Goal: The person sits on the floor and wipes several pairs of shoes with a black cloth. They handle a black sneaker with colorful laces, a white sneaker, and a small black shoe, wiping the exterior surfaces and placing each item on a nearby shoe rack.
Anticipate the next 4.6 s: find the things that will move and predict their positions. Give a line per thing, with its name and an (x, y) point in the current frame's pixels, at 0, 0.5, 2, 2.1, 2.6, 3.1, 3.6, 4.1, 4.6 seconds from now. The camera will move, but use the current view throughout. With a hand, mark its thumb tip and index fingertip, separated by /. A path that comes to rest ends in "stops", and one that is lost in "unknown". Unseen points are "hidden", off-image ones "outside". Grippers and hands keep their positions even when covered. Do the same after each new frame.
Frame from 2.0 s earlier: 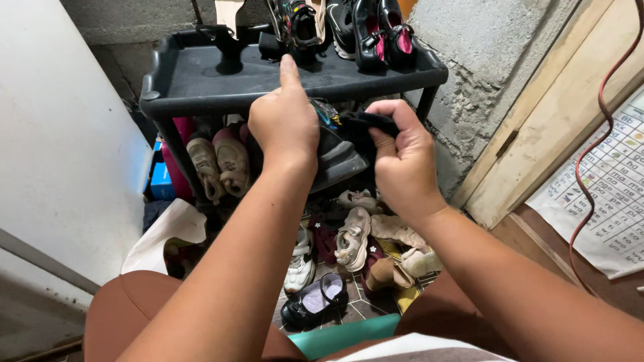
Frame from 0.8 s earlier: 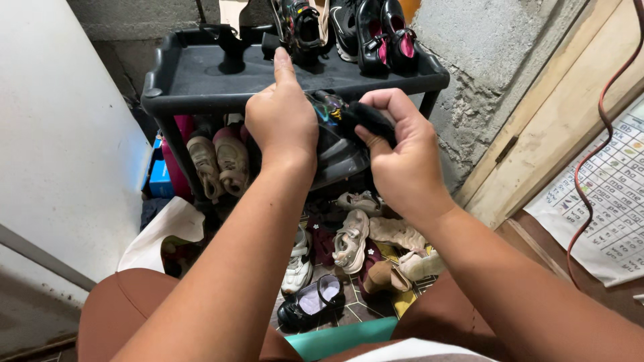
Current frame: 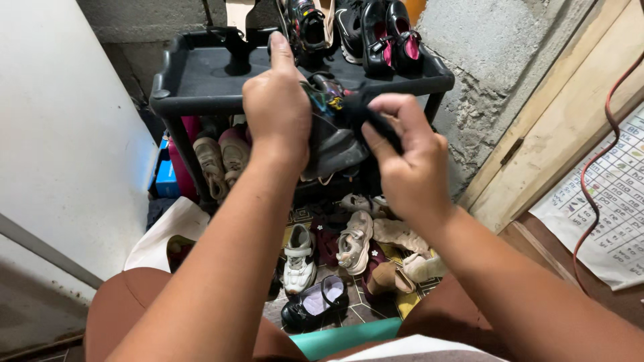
black sneaker with colorful markings: (330, 126) (334, 132) (349, 134) (347, 135) (368, 127) (368, 138) (356, 137) (353, 149) (342, 154)
black cloth: (372, 116) (370, 105) (384, 100) (370, 99) (431, 92) (437, 84) (436, 88) (397, 108) (394, 117)
left hand: (274, 35)/(309, 84) (284, 44)/(309, 91) (314, 56)/(326, 101) (316, 55)/(325, 105) (313, 31)/(321, 91) (346, 80)/(308, 115) (328, 85)/(311, 111) (326, 85)/(312, 105) (311, 86)/(303, 108)
right hand: (369, 126)/(373, 110) (367, 120)/(372, 100) (382, 100)/(379, 79) (368, 106)/(365, 86) (412, 78)/(395, 89) (427, 71)/(416, 75) (390, 106)/(395, 93) (370, 128)/(376, 112) (358, 147)/(366, 125)

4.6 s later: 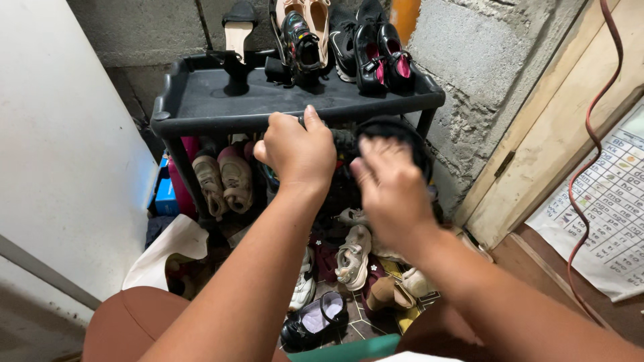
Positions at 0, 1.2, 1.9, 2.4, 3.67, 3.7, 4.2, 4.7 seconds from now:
black sneaker with colorful markings: (342, 171) (358, 160) (331, 176) (321, 166) (301, 144) (297, 144) (298, 159) (301, 163)
black cloth: (390, 135) (404, 174) (346, 140) (345, 121) (321, 168) (327, 166) (353, 184) (361, 208)
left hand: (310, 107)/(304, 128) (311, 103)/(300, 116) (278, 94)/(294, 116) (268, 83)/(281, 104) (262, 87)/(276, 110) (257, 85)/(272, 108) (243, 73)/(249, 100) (243, 81)/(258, 104)
right hand: (357, 164)/(364, 143) (396, 118)/(380, 129) (345, 148)/(320, 149) (336, 136)/(323, 125) (330, 227)/(316, 206) (336, 226)/(321, 205) (354, 171)/(337, 153) (351, 158)/(339, 164)

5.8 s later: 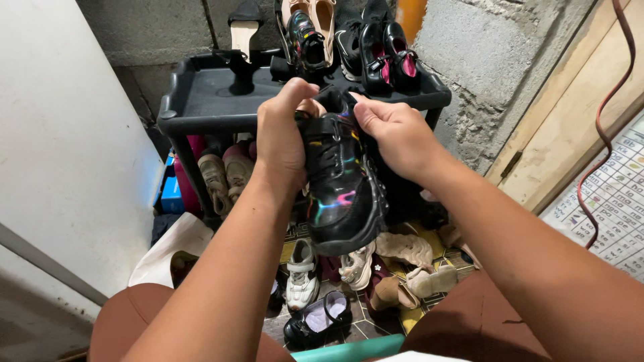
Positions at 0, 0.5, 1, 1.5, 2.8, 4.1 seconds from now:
black sneaker with colorful markings: (337, 176) (339, 186) (356, 214) (370, 187) (377, 185) (352, 168)
black cloth: (394, 181) (396, 140) (355, 123) (403, 127) (397, 140) (404, 134)
left hand: (305, 88)/(316, 112) (312, 84)/(329, 117) (333, 72)/(343, 132) (360, 154)/(316, 111) (336, 121)/(305, 109) (317, 107)/(271, 116)
right hand: (354, 104)/(347, 99) (405, 71)/(376, 60) (347, 140)/(341, 120) (411, 100)/(394, 103) (397, 123)/(386, 129) (420, 97)/(405, 100)

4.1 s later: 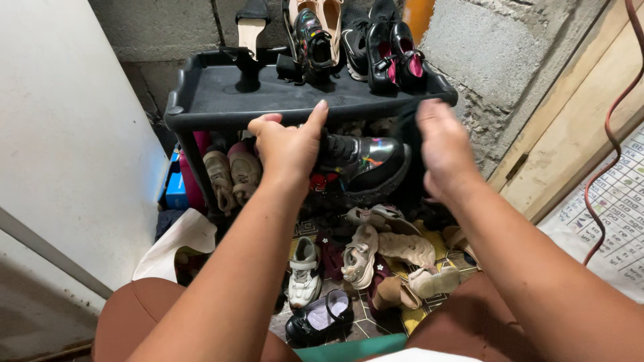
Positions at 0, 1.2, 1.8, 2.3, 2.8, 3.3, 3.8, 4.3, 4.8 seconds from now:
black sneaker with colorful markings: (357, 169) (318, 199) (342, 191) (328, 126) (305, 114) (316, 147) (325, 160) (325, 163) (329, 167)
black cloth: (411, 136) (389, 206) (360, 196) (353, 186) (373, 148) (363, 173) (373, 186) (369, 181) (372, 202)
left hand: (323, 107)/(277, 116) (297, 106)/(282, 131) (349, 83)/(339, 129) (303, 98)/(318, 129) (328, 96)/(319, 136) (293, 103)/(290, 128) (317, 86)/(301, 118) (318, 83)/(303, 120) (321, 88)/(307, 124)
right hand: (427, 99)/(412, 102) (355, 149)/(332, 131) (343, 141)/(342, 100) (340, 122)/(332, 103) (433, 91)/(415, 90) (373, 121)/(368, 100) (351, 131)/(338, 131) (346, 139)/(336, 136) (351, 138)/(340, 136)

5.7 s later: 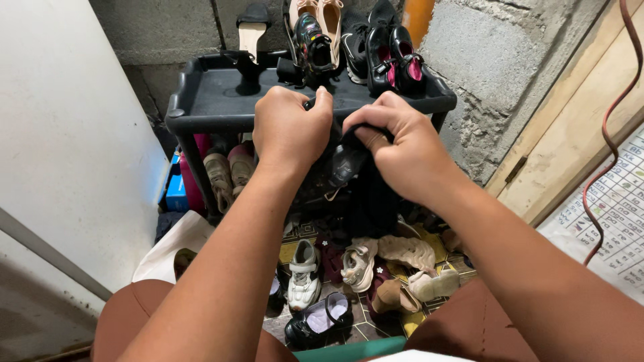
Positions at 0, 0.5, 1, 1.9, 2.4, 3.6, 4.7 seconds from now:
black sneaker with colorful markings: (334, 163) (320, 170) (324, 171) (329, 181) (328, 185) (340, 172) (323, 157)
black cloth: (372, 196) (368, 187) (374, 193) (379, 165) (374, 152) (400, 145) (346, 162)
left hand: (325, 89)/(312, 125) (339, 86)/(330, 126) (339, 96)/(314, 136) (336, 102)/(324, 131) (334, 107)/(325, 130) (314, 98)/(321, 121) (298, 96)/(303, 123)
right hand: (358, 135)/(347, 131) (349, 159)/(362, 114) (371, 127)/(368, 116) (363, 143)/(354, 133) (362, 145)/(355, 133) (390, 67)/(381, 53) (341, 124)/(335, 104)

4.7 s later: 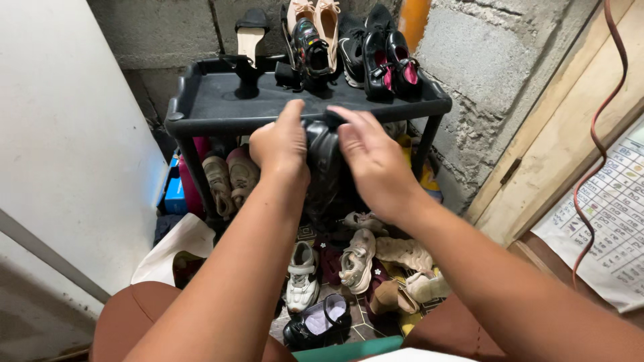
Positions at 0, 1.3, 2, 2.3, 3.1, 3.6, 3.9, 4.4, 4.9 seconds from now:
black sneaker with colorful markings: (320, 161) (366, 76) (339, 52) (335, 58) (329, 58) (290, 51) stops
black cloth: (344, 166) (387, 189) (379, 114) (376, 103) (366, 105) (330, 94) (359, 177) (395, 240) (410, 275)
left hand: (297, 102)/(303, 129) (386, 151)/(380, 124) (269, 119)/(261, 88) (271, 120)/(261, 95) (271, 120)/(265, 100) (245, 136)/(245, 125) (235, 130)/(203, 109) (312, 265)/(294, 252) (309, 284)/(304, 271)
right hand: (339, 130)/(333, 110) (372, 121)/(363, 132) (360, 76)/(361, 83) (358, 74)/(362, 78) (351, 78)/(355, 80) (347, 60)/(352, 63) (362, 138)/(361, 141) (411, 197)/(409, 197) (403, 246)/(405, 243)

